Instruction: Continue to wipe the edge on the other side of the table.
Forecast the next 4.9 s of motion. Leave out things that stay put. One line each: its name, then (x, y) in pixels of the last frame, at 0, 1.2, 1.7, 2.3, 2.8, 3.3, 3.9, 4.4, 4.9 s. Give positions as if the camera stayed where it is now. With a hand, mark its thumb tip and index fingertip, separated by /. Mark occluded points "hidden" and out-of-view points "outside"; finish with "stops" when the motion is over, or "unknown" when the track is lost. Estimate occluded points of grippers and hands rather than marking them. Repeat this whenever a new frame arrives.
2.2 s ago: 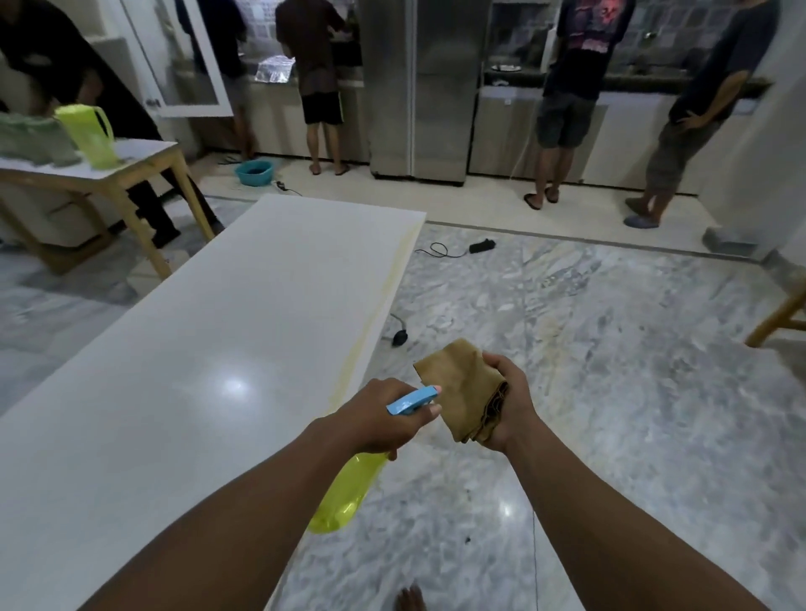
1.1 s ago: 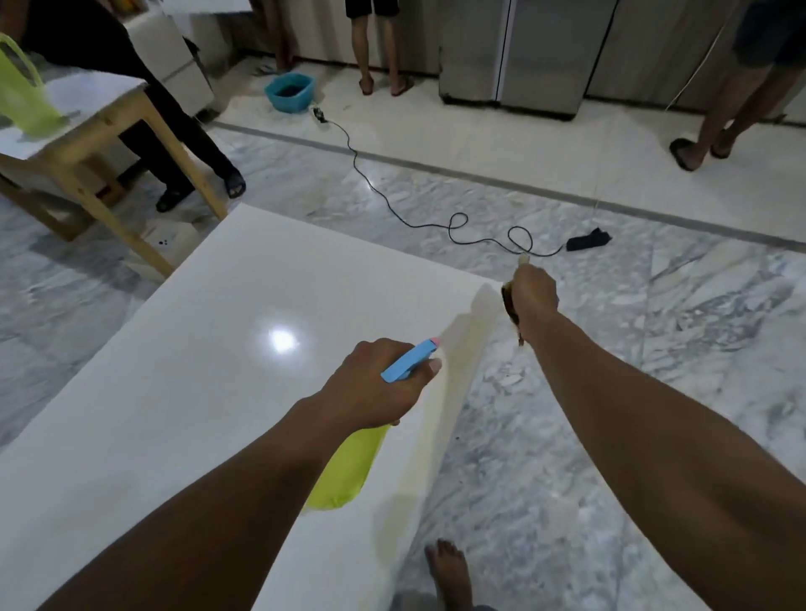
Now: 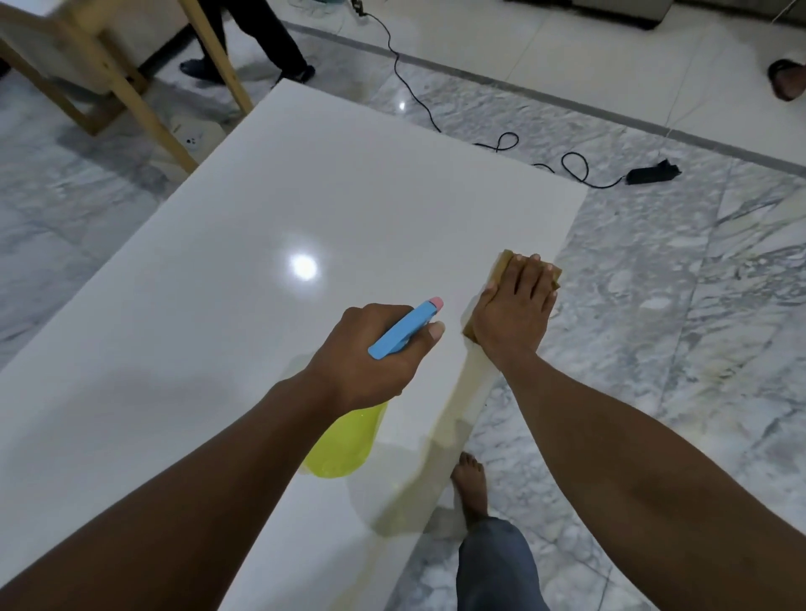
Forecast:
yellow spray bottle with blue trigger head: (354, 425) outside outside outside hidden outside outside (380, 579) (491, 287)
folded tan cloth: (502, 287) outside outside outside outside hidden outside (600, 450) (579, 198)
left hand: (438, 320)/(410, 348) outside outside unknown
right hand: (496, 289)/(521, 266) outside outside outside outside unknown

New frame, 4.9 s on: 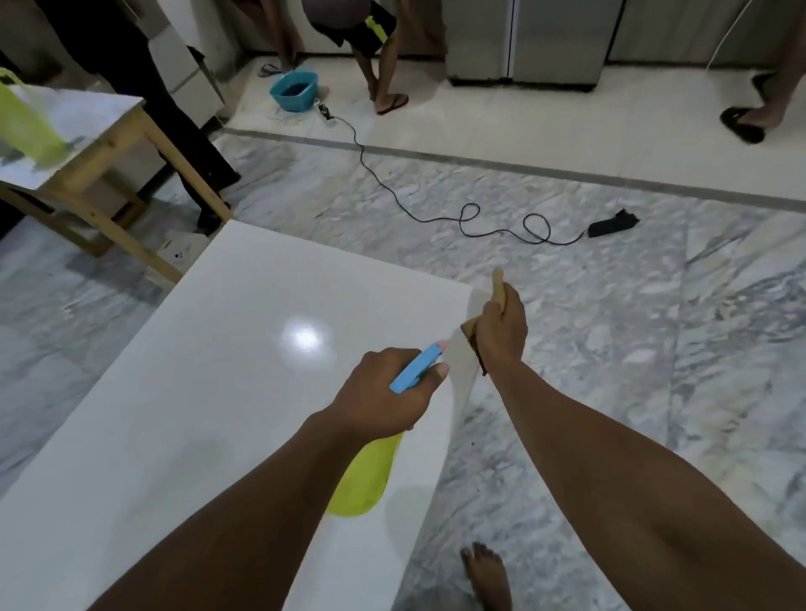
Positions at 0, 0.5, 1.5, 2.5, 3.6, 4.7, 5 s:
yellow spray bottle with blue trigger head: (371, 456) (366, 449) outside hidden hidden outside outside
folded tan cloth: (485, 317) (474, 312) outside outside hidden outside outside
left hand: (440, 362)/(416, 384) (426, 361)/(402, 384) outside unknown
right hand: (494, 303)/(498, 284) (472, 314)/(496, 291) outside outside unknown

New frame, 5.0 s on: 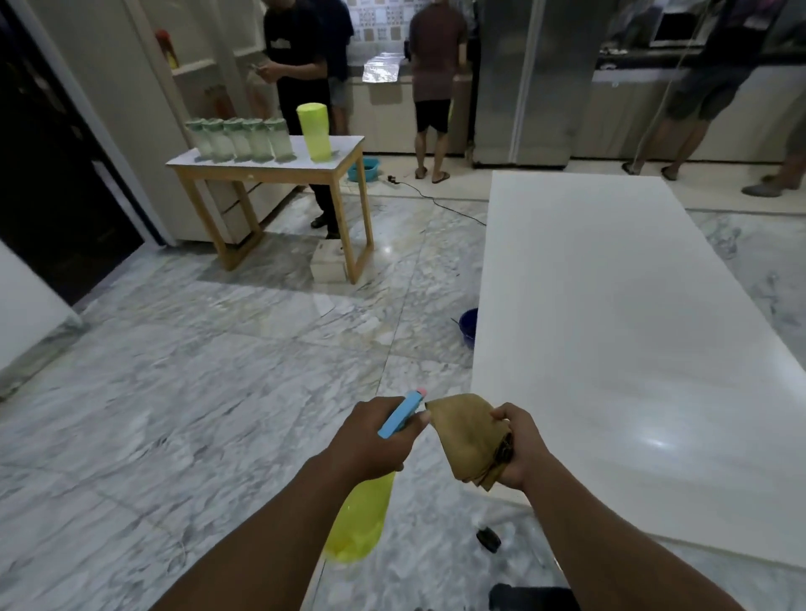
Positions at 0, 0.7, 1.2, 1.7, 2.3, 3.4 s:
yellow spray bottle with blue trigger head: (368, 495) (448, 295) (507, 274) (548, 298) (557, 327) (539, 333)
folded tan cloth: (470, 437) (541, 310) (589, 326) (611, 381) (587, 408) (556, 396)
left hand: (427, 411)/(408, 434) (511, 265)/(496, 277) (578, 256)/(567, 267) (622, 295)/(598, 297) (618, 328)/(620, 331) (581, 330)/(599, 331)
right hand: (488, 417)/(465, 426) (561, 290)/(548, 305) (605, 303)/(598, 333) (628, 370)/(623, 373) (608, 396)/(607, 404) (507, 375)/(548, 391)

